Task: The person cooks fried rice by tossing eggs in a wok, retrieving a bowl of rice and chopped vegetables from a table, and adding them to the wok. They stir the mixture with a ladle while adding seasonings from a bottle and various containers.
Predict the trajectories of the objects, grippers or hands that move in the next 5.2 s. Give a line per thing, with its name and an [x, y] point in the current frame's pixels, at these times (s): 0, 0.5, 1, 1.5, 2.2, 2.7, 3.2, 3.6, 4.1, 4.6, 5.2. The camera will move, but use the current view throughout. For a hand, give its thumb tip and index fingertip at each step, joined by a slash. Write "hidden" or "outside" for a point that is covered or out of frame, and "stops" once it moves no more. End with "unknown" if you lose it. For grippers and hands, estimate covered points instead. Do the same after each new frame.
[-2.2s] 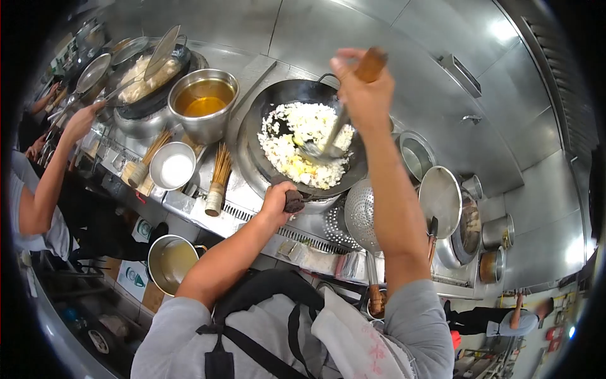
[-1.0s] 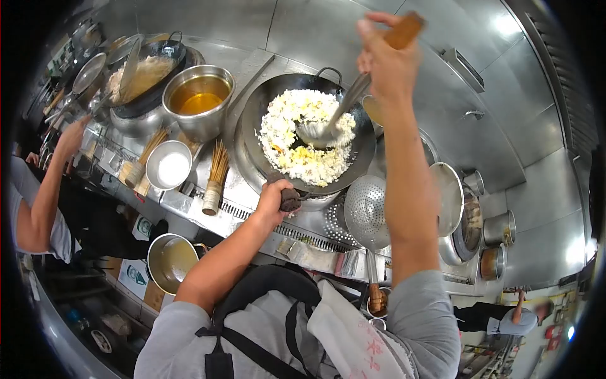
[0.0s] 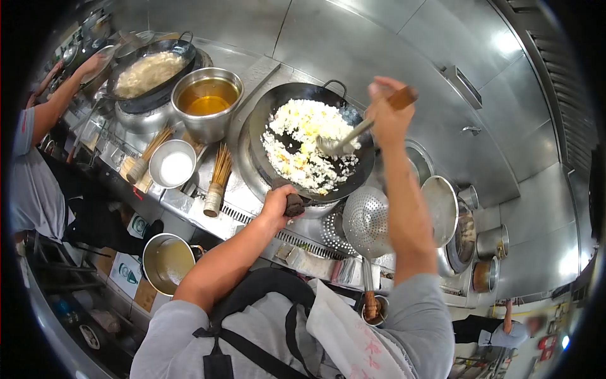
black wok: [311, 143] [313, 144] [314, 149] [309, 170] [312, 154] [315, 143] [312, 141] [312, 143] [312, 141] [316, 144] [314, 164]
long metal ladle with wooden handle: [365, 125] [387, 121] [371, 136] [397, 116] [373, 119] [373, 117] [380, 108] [361, 117] [373, 119] [382, 111] [385, 108]
dark folded cloth: [294, 204] [290, 204] [288, 212] [267, 250] [281, 228] [292, 204] [292, 204] [291, 203] [292, 204] [290, 204] [267, 245]
left hand: [294, 187]/[297, 190] [291, 189]/[294, 190] [285, 201]/[286, 203] [273, 226]/[276, 223] [282, 213]/[286, 214] [292, 188]/[294, 190] [291, 187]/[293, 187] [292, 188]/[294, 191] [292, 187]/[296, 189] [291, 189]/[294, 192] [273, 226]/[278, 225]
right hand: [382, 79]/[385, 75] [410, 56]/[416, 55] [401, 70]/[407, 70] [422, 59]/[430, 59] [399, 71]/[410, 69] [413, 65]/[420, 61] [410, 76]/[414, 75] [387, 64]/[393, 63] [394, 76]/[400, 74] [404, 43]/[409, 48] [409, 50]/[412, 54]

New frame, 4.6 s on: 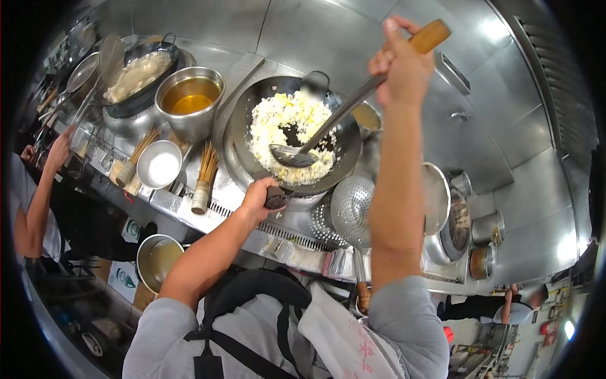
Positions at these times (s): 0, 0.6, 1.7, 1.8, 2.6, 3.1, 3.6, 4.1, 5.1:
black wok: [298, 135] [296, 155] [298, 136] [297, 136] [293, 134] stops
long metal ladle with wooden handle: [358, 97] [361, 93] [389, 55] [376, 85] [344, 103] [324, 102] [327, 97] [314, 112] [338, 108]
dark folded cloth: [275, 197] [253, 239] [276, 197] [269, 204] [294, 201] stops
left hand: [275, 182]/[278, 185] [258, 220]/[263, 219] [276, 180]/[278, 184] [271, 187]/[274, 188] [292, 219]/[300, 184] stops
right hand: [376, 26]/[382, 31] [382, 33]/[386, 36] outside [407, 31]/[412, 28] [338, 44]/[344, 39] [327, 65]/[332, 61] [339, 50]/[344, 46] [333, 69]/[346, 62] [342, 54]/[349, 47]

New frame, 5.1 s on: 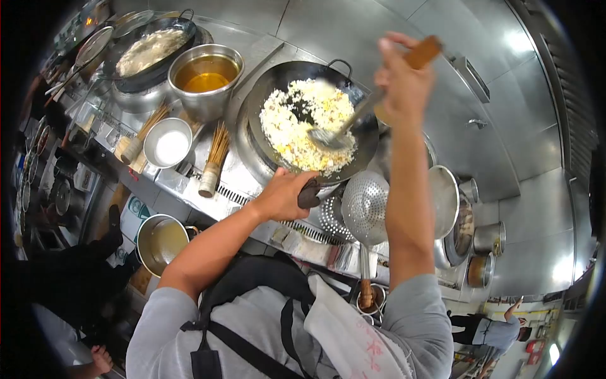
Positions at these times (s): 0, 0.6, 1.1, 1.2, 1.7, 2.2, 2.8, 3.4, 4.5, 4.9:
long metal ladle with wooden handle: [369, 102] [372, 109] [368, 92] [384, 81] [373, 116] [377, 118] [371, 84] [374, 123] [360, 102] [375, 101]
right hand: [381, 48]/[388, 41] [379, 64]/[387, 60] [391, 42]/[396, 42] [397, 31]/[403, 32] [404, 65]/[407, 62] [397, 70]/[404, 66] [394, 47]/[399, 44] [391, 64]/[397, 61] [369, 48]/[378, 45] [392, 54]/[400, 52]

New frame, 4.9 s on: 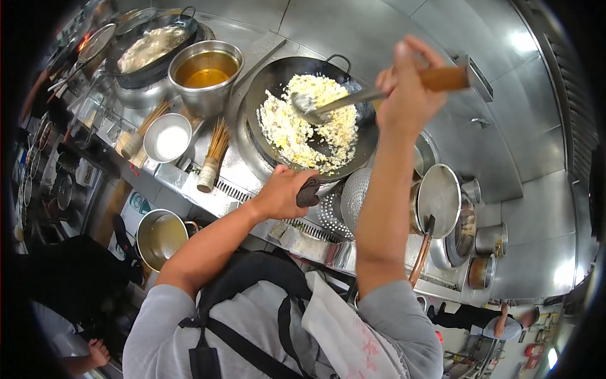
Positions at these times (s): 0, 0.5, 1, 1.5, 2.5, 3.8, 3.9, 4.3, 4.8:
long metal ladle with wooden handle: [371, 94] [409, 84] [345, 89] [369, 90] [342, 89] [386, 90] [411, 84] [385, 73] [364, 95]
right hand: [387, 46]/[396, 44] [438, 54]/[444, 54] [380, 50]/[389, 46] [387, 46]/[397, 43] [371, 49]/[377, 47] [409, 56]/[411, 57] [441, 55]/[443, 57] [407, 36]/[413, 36] [391, 39]/[395, 39]

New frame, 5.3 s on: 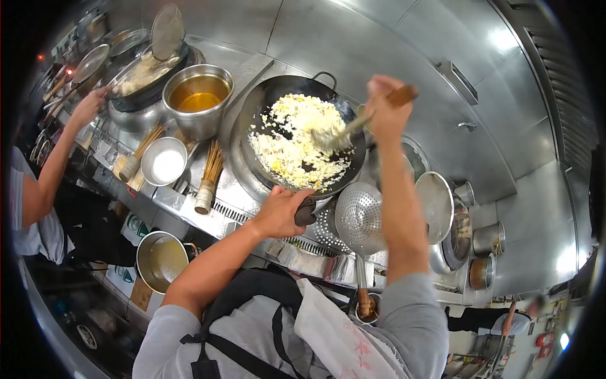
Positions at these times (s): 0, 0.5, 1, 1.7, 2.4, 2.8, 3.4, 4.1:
black wok: [303, 136] [302, 136] [302, 137] [304, 138] [301, 168] [300, 170] [295, 146] [301, 151]
long metal ladle with wooden handle: [362, 120] [378, 130] [346, 106] [386, 121] [414, 109] [415, 111] [341, 129] [406, 81]
dark folded cloth: [305, 211] [294, 209] [279, 199] [286, 202] [253, 254] [252, 250] [278, 213] [275, 225]
left hand: [301, 227]/[312, 191] [299, 229]/[300, 196] [276, 173]/[282, 182] [289, 182]/[291, 185] [258, 230]/[266, 221] [258, 225]/[263, 226] [276, 200]/[279, 202] [274, 210]/[278, 212]
right hand: [380, 82]/[384, 82] [395, 61]/[398, 59] [357, 62]/[365, 61] [420, 72]/[424, 72] [433, 50]/[434, 51] [440, 53]/[444, 53] [366, 72]/[373, 70] [467, 21]/[470, 28]

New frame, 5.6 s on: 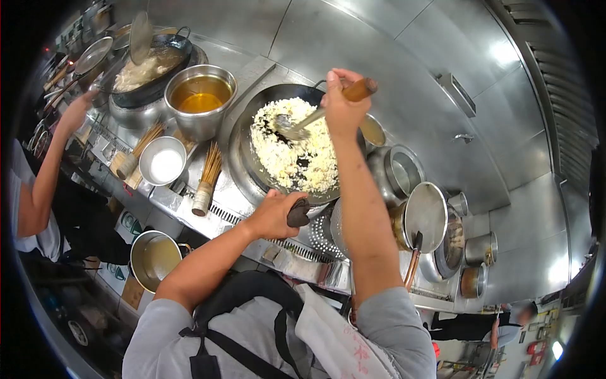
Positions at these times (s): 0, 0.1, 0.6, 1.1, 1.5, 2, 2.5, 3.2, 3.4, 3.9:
long metal ladle with wooden handle: [320, 113] [342, 118] [344, 117] [320, 125] [389, 106] [350, 116] [370, 112] [345, 126] [366, 150] [360, 134]
dark folded cloth: [298, 213] [298, 213] [296, 212] [297, 213] [296, 212] [297, 212] [297, 213] [298, 213] [273, 219] [279, 203]
left hand: [295, 233]/[306, 198] [294, 231]/[306, 196] [295, 230]/[305, 194] [294, 231]/[306, 195] [294, 230]/[305, 194] [294, 231]/[305, 194] [294, 230]/[305, 195] [295, 233]/[304, 197] [285, 217]/[282, 203] [281, 180]/[285, 189]
right hand: [336, 73]/[341, 72] [349, 75]/[354, 73] [359, 76]/[363, 73] [335, 87]/[340, 84] [418, 77]/[420, 77] [370, 73]/[375, 71] [395, 81]/[399, 80] [351, 82]/[358, 75] [403, 90]/[409, 83] [370, 83]/[377, 81]

